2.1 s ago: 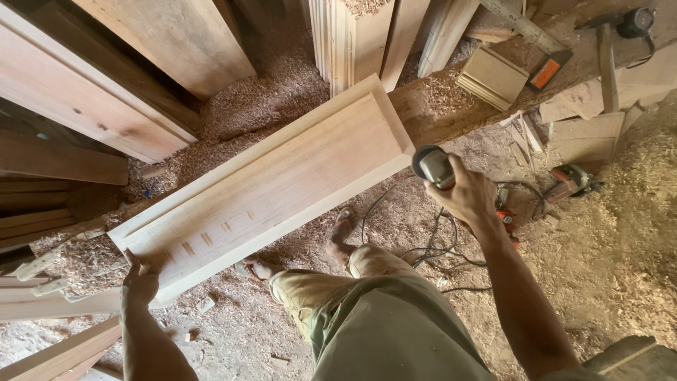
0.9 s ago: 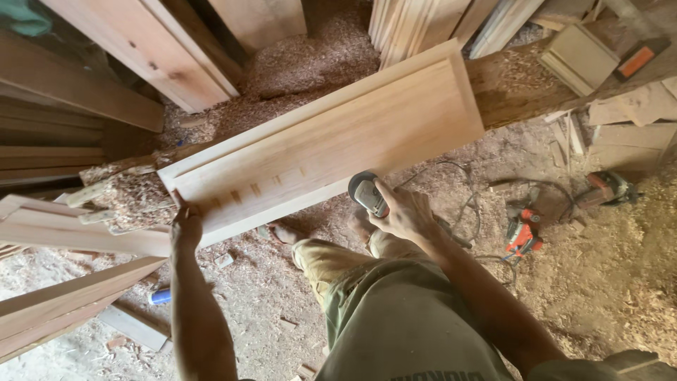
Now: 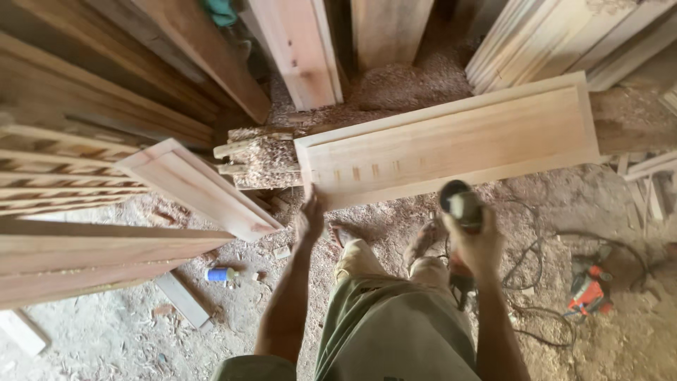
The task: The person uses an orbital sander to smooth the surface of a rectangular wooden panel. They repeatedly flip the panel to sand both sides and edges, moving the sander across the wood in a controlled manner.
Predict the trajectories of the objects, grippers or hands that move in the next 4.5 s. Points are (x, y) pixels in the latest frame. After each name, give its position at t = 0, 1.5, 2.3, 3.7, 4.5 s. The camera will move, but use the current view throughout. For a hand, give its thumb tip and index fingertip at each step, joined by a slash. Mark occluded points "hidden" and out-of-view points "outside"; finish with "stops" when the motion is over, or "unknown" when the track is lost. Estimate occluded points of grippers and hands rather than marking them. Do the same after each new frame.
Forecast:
orange and grey power sander: (463, 235) (609, 255) (446, 269) (429, 257) (408, 266)
wooden panel with short brown marks: (444, 140) (424, 90) (409, 113) (412, 116) (417, 119)
left hand: (317, 197)/(310, 183) (413, 206)/(419, 217) (404, 198)/(373, 164) (392, 194)/(378, 163) (402, 197)/(377, 160)
right hand: (450, 218)/(477, 202) (601, 231)/(625, 216) (430, 268)/(447, 241) (416, 260)/(431, 229) (396, 270)/(406, 236)

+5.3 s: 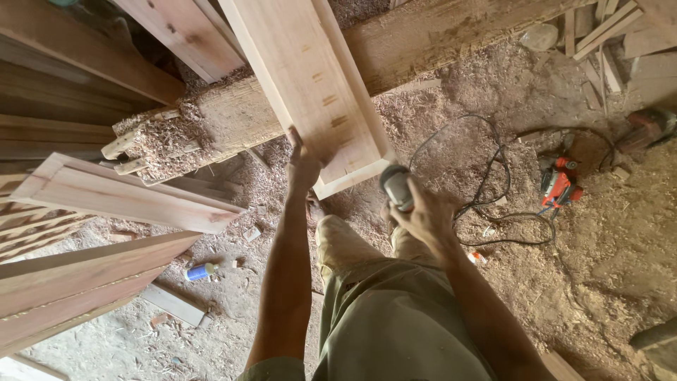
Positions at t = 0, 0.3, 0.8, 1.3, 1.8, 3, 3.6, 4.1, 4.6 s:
orange and grey power sander: (406, 202) (390, 198) (402, 205) (391, 200) (356, 212) (529, 176) (533, 160) (574, 164) (598, 178)
wooden panel with short brown marks: (299, 48) (300, 47) (300, 45) (298, 52) (302, 56) (306, 67) (306, 67) (296, 60) (296, 73)
left hand: (308, 162)/(299, 134) (312, 160)/(295, 131) (312, 159)/(291, 129) (315, 161)/(286, 129) (322, 155)/(283, 126) (464, 232)/(465, 223) (465, 204)/(458, 205) (310, 191)/(321, 189) (300, 174)/(302, 180)
right hand: (392, 201)/(407, 175) (380, 202)/(391, 171) (387, 206)/(402, 178) (378, 204)/(390, 171) (346, 218)/(348, 182) (548, 142)/(561, 131) (565, 121)/(553, 122) (621, 126)/(603, 126) (612, 152)/(629, 130)

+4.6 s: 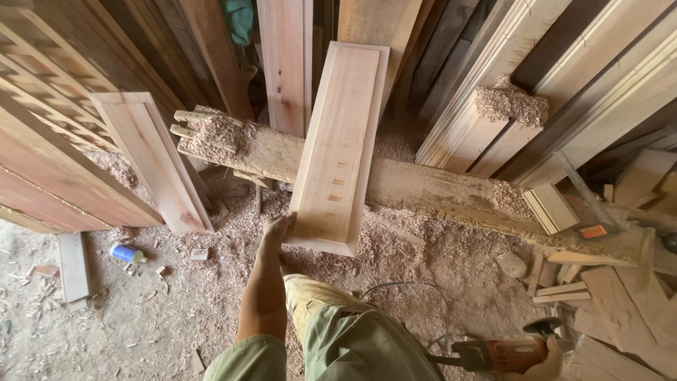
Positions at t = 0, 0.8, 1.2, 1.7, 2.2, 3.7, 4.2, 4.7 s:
orange and grey power sander: (510, 353) (490, 330) (468, 286) (422, 220) (403, 179) (388, 240) (361, 240) (306, 188)
wooden panel with short brown marks: (341, 146) (346, 165) (359, 160) (337, 119) (288, 44) stops
left hand: (294, 212)/(292, 218) (335, 212)/(342, 215) (331, 167)/(343, 172) (288, 92)/(302, 98) (261, 24)/(260, 34) (154, 259)/(198, 232) (94, 320)/(149, 266) outside
right hand: (526, 335)/(543, 327) (512, 312)/(511, 304) (467, 284)/(494, 264) (453, 202)/(447, 205) (430, 158)/(430, 163) (412, 217)/(409, 219) (358, 239)/(383, 221) (307, 183)/(325, 172)

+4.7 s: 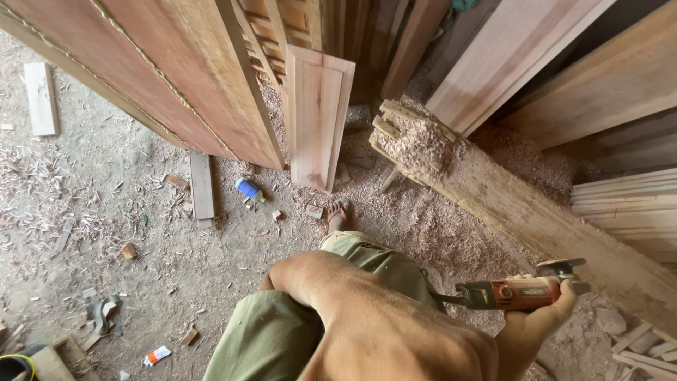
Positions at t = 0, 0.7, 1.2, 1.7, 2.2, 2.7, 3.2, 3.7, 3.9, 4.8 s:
orange and grey power sander: (523, 293) (522, 348) (525, 378) outside outside outside outside outside (544, 380) outside
wooden panel with dark knot: (316, 122) (335, 144) (328, 162) (417, 245) (496, 247) (553, 260) (551, 208) stops
left hand: outside (345, 110)/(353, 82) (327, 158)/(335, 143) (393, 234)/(390, 222) (392, 248)/(381, 238) (468, 320)/(469, 340) (492, 315)/(489, 324) outside/(474, 378) (468, 380)/(463, 374) (452, 263)/(447, 266)
right hand: (536, 297)/(555, 286) (570, 344)/(574, 345) (575, 378)/(575, 378) outside outside outside outside (581, 364)/(573, 356) (582, 361)/(570, 353) (541, 367)/(565, 369)

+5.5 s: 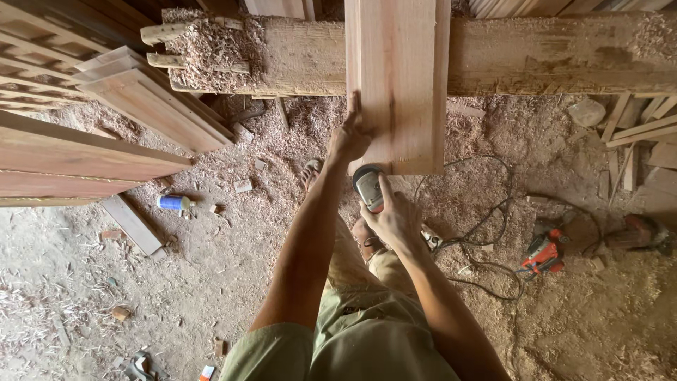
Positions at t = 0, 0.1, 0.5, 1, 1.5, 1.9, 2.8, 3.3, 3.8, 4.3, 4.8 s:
orange and grey power sander: (376, 203) (372, 200) (421, 201) (398, 201) (365, 205) (379, 203) (432, 201) (462, 205) (400, 196) (371, 211) (483, 255)
wooden panel with dark knot: (397, 51) (399, 51) (397, 53) (399, 54) (404, 49) (403, 52) (410, 40) (408, 38) (409, 43) (414, 46) (401, 47)
left hand: (377, 127)/(351, 87) (378, 128)/(353, 90) (377, 128)/(352, 88) (378, 130)/(352, 91) (383, 128)/(356, 88) (381, 127)/(356, 88) (380, 125)/(357, 89) (382, 125)/(357, 85) (380, 125)/(359, 87) (385, 129)/(365, 93) (393, 122)/(368, 127)
right hand: (362, 204)/(383, 172) (360, 203)/(379, 170) (407, 200)/(431, 173) (384, 203)/(405, 173) (355, 212)/(368, 176) (367, 209)/(385, 175) (419, 198)/(445, 177) (444, 203)/(473, 184) (388, 201)/(412, 171) (363, 216)/(378, 184) (471, 251)/(502, 238)

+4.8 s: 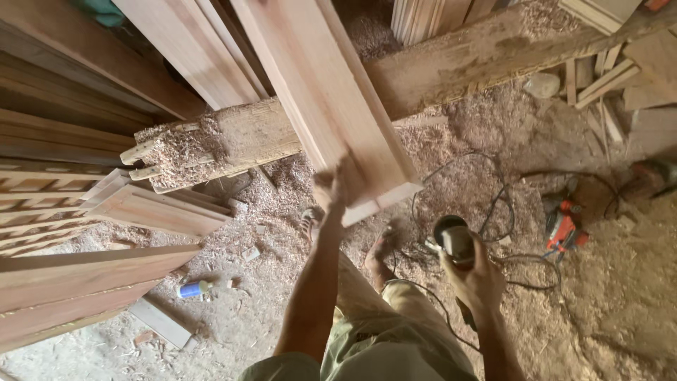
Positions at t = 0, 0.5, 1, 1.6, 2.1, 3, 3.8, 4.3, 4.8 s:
orange and grey power sander: (459, 256) (558, 281) (564, 282) (437, 230) (286, 212) (388, 182) (288, 208) (271, 212) (291, 204)
wooden panel with dark knot: (323, 101) (389, 115) (393, 96) (371, 104) (365, 105) (371, 107) (350, 104) (357, 102) (368, 94)
left hand: (344, 160)/(327, 170) (413, 150)/(423, 149) (387, 128)/(389, 128) (282, 179)/(288, 180) (263, 150)/(232, 129) (259, 150)/(235, 138) (258, 149)/(236, 133) (268, 147)/(244, 130) (266, 145)/(234, 125)
right hand: (446, 255)/(471, 234) (544, 272)/(579, 262) (549, 275)/(581, 267) (420, 223)/(446, 201) (276, 220)/(284, 186) (372, 186)/(390, 159) (283, 219)/(287, 182) (263, 222)/(268, 186) (284, 213)/(292, 178)

